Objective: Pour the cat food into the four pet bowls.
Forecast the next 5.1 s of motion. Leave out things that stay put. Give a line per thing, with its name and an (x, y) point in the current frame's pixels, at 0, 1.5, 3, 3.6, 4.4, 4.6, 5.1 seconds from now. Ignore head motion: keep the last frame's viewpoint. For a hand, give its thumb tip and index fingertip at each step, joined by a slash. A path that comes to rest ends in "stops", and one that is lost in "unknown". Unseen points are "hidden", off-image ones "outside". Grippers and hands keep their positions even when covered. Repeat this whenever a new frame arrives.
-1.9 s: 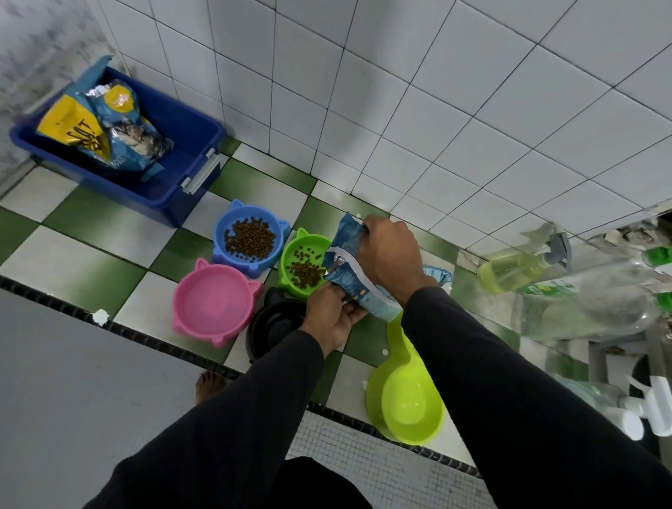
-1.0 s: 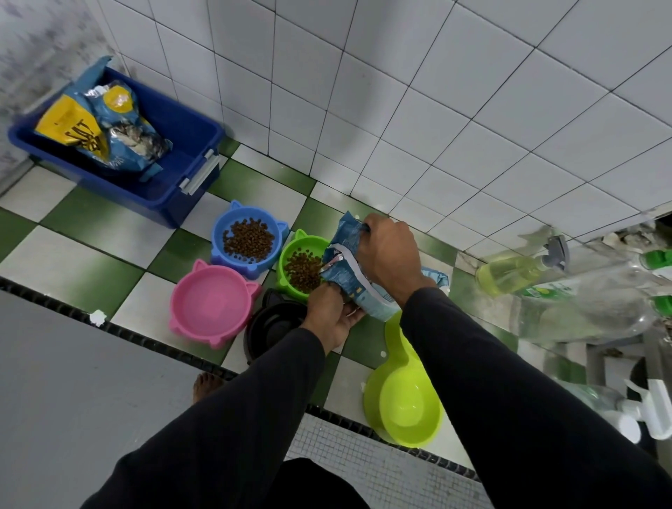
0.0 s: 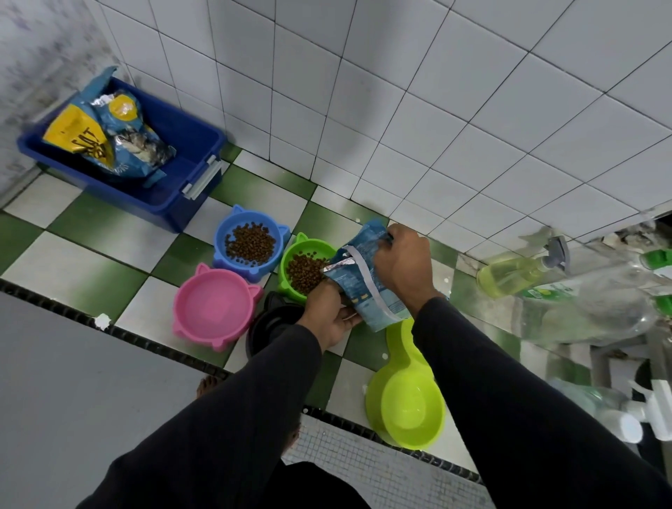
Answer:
light blue cat food bag: (364, 277) (378, 323) (316, 378) (314, 374) (315, 367) (316, 366) (315, 362)
left hand: (348, 279)/(358, 280) (352, 334)/(352, 311) (304, 383)/(318, 372) (308, 386)/(325, 378) (308, 379)/(323, 376) (309, 377)/(323, 377) (310, 372)/(323, 371)
right hand: (387, 243)/(384, 251) (414, 305)/(408, 300) (339, 353)/(344, 359) (325, 345)/(337, 339) (327, 334)/(338, 327) (327, 332)/(338, 326) (324, 327)/(337, 320)

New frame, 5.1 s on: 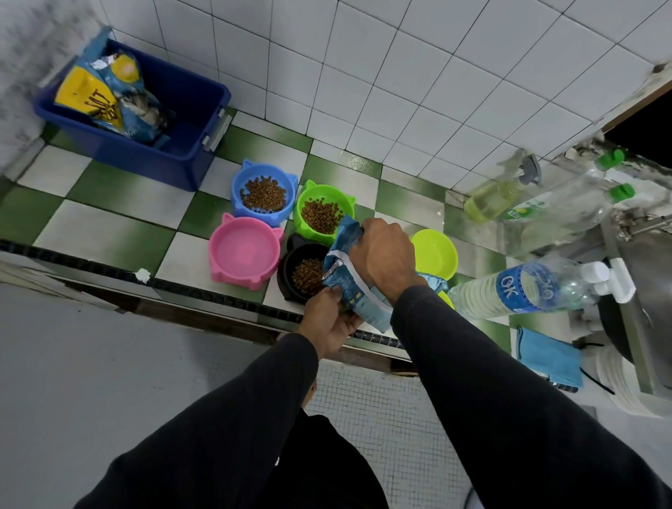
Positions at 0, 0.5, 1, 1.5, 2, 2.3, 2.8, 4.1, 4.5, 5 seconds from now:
light blue cat food bag: (350, 276) (350, 275) (359, 278) (371, 287) (367, 276) (350, 262) (312, 246) (275, 241) stops
left hand: (345, 289)/(355, 286) (343, 286)/(352, 283) (344, 289)/(350, 278) (349, 295)/(354, 277) (342, 283)/(345, 262) (323, 267)/(324, 248) (293, 254)/(293, 239) (280, 250)/(291, 248) stops
right hand: (357, 240)/(364, 237) (361, 237)/(367, 237) (381, 246)/(379, 248) (407, 265)/(403, 267) (404, 255)/(400, 254) (386, 236)/(379, 236) (345, 209)/(338, 207) (266, 199)/(274, 193) (263, 197)/(274, 189) (263, 194)/(274, 189)

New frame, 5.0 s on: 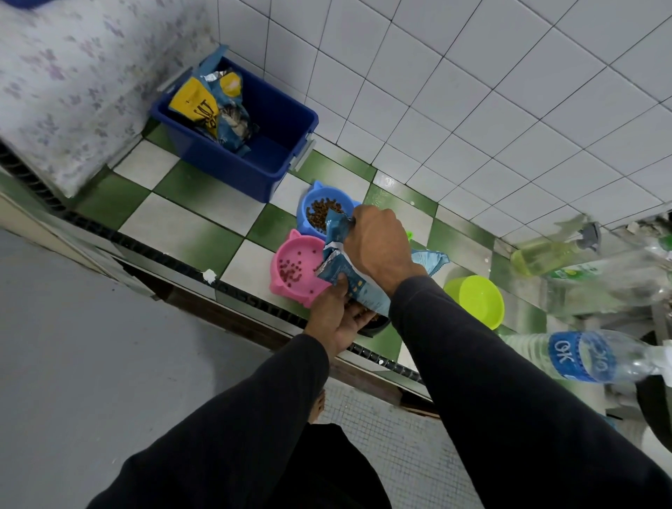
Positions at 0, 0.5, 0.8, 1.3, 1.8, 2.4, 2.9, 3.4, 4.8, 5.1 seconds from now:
light blue cat food bag: (346, 270) (346, 270) (347, 270) (347, 270) (348, 271) (358, 273) (381, 271) (410, 271) (467, 227) (461, 223)
left hand: (348, 278)/(356, 279) (347, 278)/(355, 277) (346, 279)/(356, 277) (347, 281)/(356, 277) (340, 275)/(354, 279) (337, 270)/(353, 277) (357, 270)/(360, 263) (380, 259)/(382, 250) (432, 191)/(429, 203) (426, 179)/(419, 198)
right hand: (349, 224)/(357, 220) (349, 225)/(356, 220) (351, 225)/(357, 221) (351, 224)/(360, 221) (351, 222)/(359, 221) (370, 222)/(370, 231) (412, 237)/(410, 245) (436, 255)/(437, 251) (492, 215)/(494, 210) (484, 215)/(489, 214)

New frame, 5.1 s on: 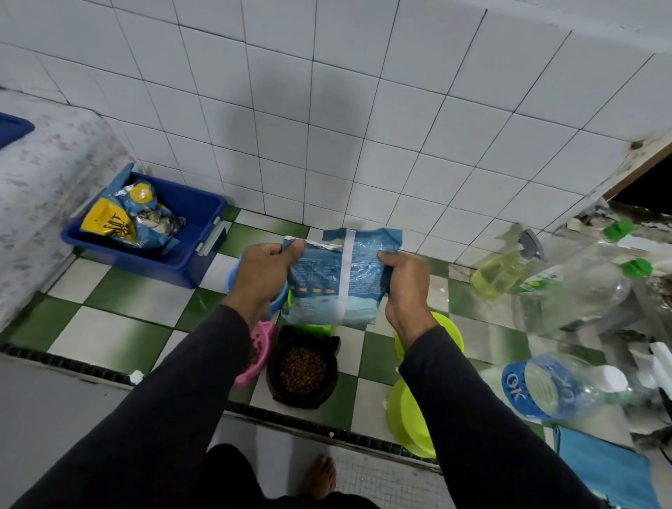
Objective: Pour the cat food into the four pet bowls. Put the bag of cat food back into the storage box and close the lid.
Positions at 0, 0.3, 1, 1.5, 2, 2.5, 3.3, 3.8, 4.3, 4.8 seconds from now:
light blue cat food bag: (338, 277) (298, 256) (168, 207) (136, 191) (148, 210) (165, 224) (160, 217) (149, 212) stops
blue box lid with black handle: (12, 128) (12, 128) (12, 128) (12, 128) (12, 128) (12, 128) (12, 128) (12, 128) (12, 128) outside
left hand: (302, 240)/(305, 259) (262, 223)/(263, 239) (149, 174)/(144, 184) (157, 154)/(153, 153) (184, 175)/(182, 176) (176, 197)/(185, 188) (142, 209)/(154, 193) (72, 205)/(76, 186) outside outside
right hand: (375, 259)/(379, 257) (343, 243)/(345, 239) (209, 203)/(213, 200) (150, 199)/(158, 192) (146, 220)/(161, 217) (168, 232)/(173, 228) (169, 225)/(196, 207) (136, 199)/(155, 169) outside outside

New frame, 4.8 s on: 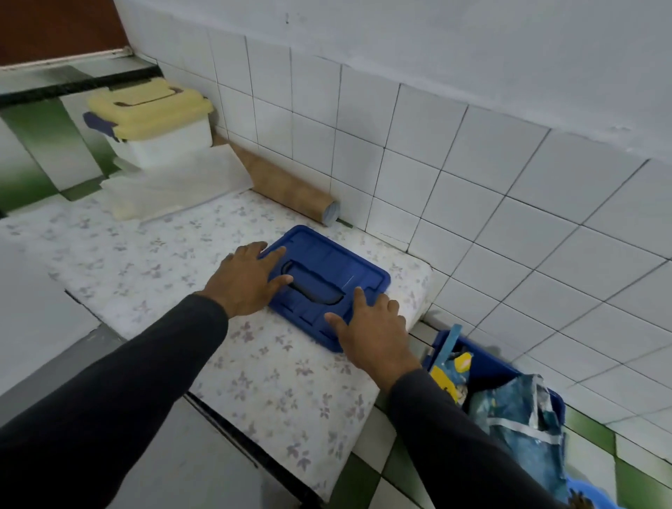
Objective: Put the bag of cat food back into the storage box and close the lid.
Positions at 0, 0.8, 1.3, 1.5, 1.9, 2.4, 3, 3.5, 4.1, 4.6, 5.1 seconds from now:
blue box lid with black handle: (320, 284) (330, 296) (440, 346) (478, 377) (487, 409) (477, 407) (479, 406) (481, 406) (484, 407) stops
left hand: (288, 275)/(280, 244) (301, 264)/(301, 244) (413, 311)/(411, 289) (435, 340)/(446, 321) (433, 372)/(447, 343) (425, 368)/(432, 344) (422, 372)/(430, 359) (424, 365)/(434, 344) (428, 366)/(434, 342) (426, 363)/(432, 339) (424, 370)/(431, 342)
right hand: (331, 311)/(364, 283) (364, 302)/(387, 291) (496, 386)/(506, 374) (552, 416)/(566, 386) (560, 462)/(572, 424) (549, 453)/(559, 421) (554, 452)/(546, 421) (559, 452)/(575, 420) (560, 449)/(561, 436) (552, 455)/(566, 439) (558, 452)/(558, 454)

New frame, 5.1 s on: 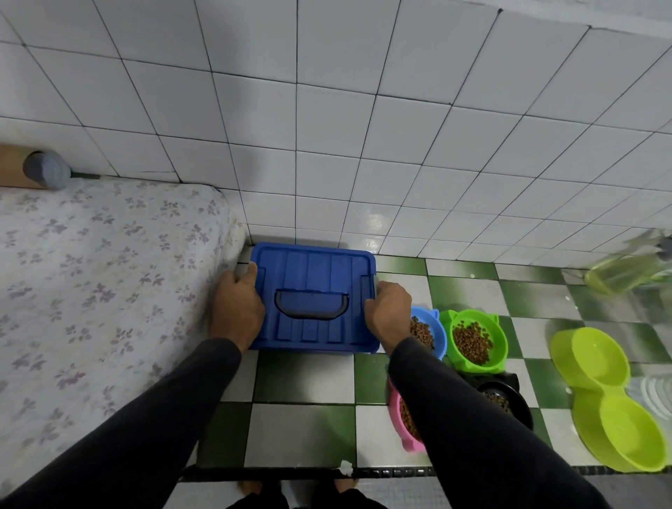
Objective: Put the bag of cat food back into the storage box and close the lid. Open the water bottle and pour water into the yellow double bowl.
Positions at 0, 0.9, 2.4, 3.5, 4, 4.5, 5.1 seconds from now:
clear water bottle with blue OK label: (653, 397) (653, 397) (653, 397) (653, 397) (653, 397) (650, 381) (645, 383)
left hand: (248, 294)/(246, 264) (274, 292)/(256, 269) (515, 331)/(512, 303) outside outside outside outside
right hand: (374, 300)/(374, 302) (353, 317)/(368, 289) (602, 402)/(614, 397) outside outside outside outside

